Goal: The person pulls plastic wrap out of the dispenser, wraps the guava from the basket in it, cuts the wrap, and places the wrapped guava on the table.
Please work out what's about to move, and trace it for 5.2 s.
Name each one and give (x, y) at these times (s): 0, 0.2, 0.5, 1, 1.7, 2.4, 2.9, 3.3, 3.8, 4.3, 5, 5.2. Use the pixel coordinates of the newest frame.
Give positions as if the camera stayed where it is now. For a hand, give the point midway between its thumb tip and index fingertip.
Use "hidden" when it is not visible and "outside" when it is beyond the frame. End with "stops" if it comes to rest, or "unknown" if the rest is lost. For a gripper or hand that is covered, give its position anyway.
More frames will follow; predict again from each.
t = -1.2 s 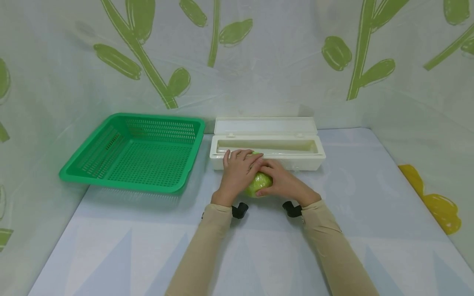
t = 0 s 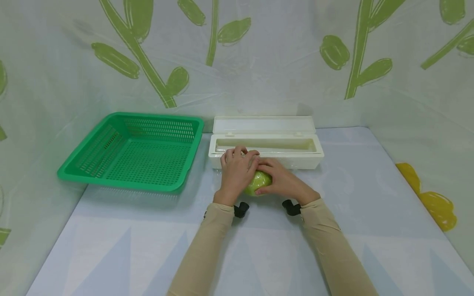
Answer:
small green slide cutter: hidden hidden hidden (251, 153) (251, 153) (248, 153) (248, 153) (248, 153) (246, 153) (243, 153) stops
left hand: (257, 156) (256, 156) (253, 156) (252, 154) (252, 153) (249, 152) (250, 153) (242, 148) (234, 145) (231, 145) stops

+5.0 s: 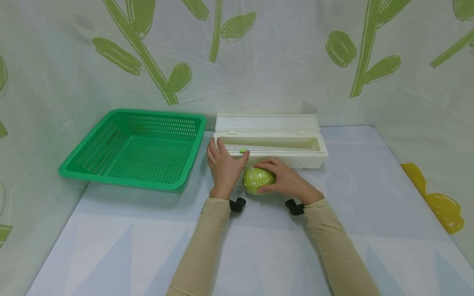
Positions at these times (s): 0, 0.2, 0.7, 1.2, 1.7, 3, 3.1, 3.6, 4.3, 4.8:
small green slide cutter: (243, 150) (243, 150) (240, 150) (237, 150) (235, 151) (230, 150) (230, 150) (227, 150) (223, 150) (220, 150)
left hand: (231, 144) (231, 144) (229, 144) (228, 145) (226, 145) (223, 144) (222, 144) (220, 144) stops

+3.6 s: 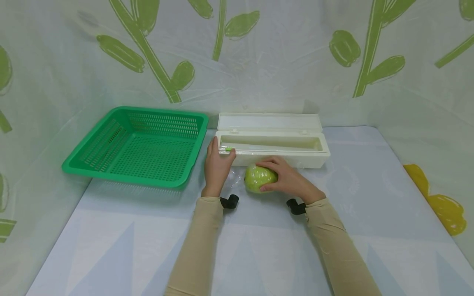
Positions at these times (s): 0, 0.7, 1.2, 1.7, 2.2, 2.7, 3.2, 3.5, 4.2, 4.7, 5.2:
small green slide cutter: (229, 149) (225, 149) (222, 149) (219, 149) stops
left hand: (223, 143) (221, 142) (220, 142) (218, 142) (216, 141) (209, 157) (223, 173) (227, 174) (242, 180) (241, 181) (246, 171)

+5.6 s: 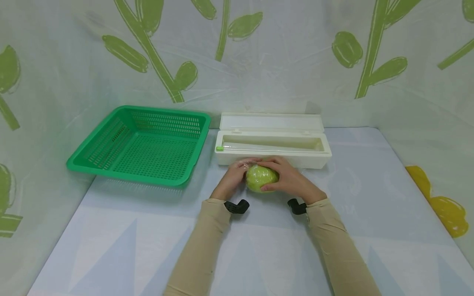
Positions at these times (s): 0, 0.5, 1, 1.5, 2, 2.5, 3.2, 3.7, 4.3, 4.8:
clear plastic wrap sheet: (261, 174) (261, 174) (263, 175) (264, 175) (268, 177) (271, 177) (271, 177) (267, 176) stops
left hand: (254, 162) (258, 164) (264, 166) (265, 171) (264, 170) (264, 171) (261, 171) (260, 170) stops
right hand: (258, 177) (258, 177) (258, 177) (260, 173) (271, 162) (294, 154) (303, 162) (284, 165) (278, 157) (271, 158)

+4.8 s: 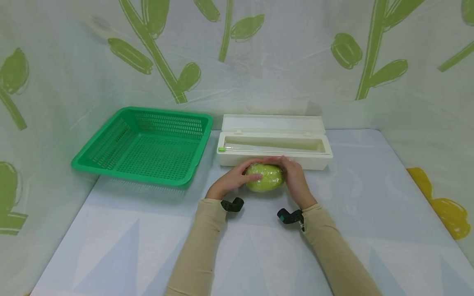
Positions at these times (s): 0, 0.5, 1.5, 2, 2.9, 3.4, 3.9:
right hand: (273, 158) (282, 153) (266, 165) (262, 173) (266, 175) (271, 174) unknown

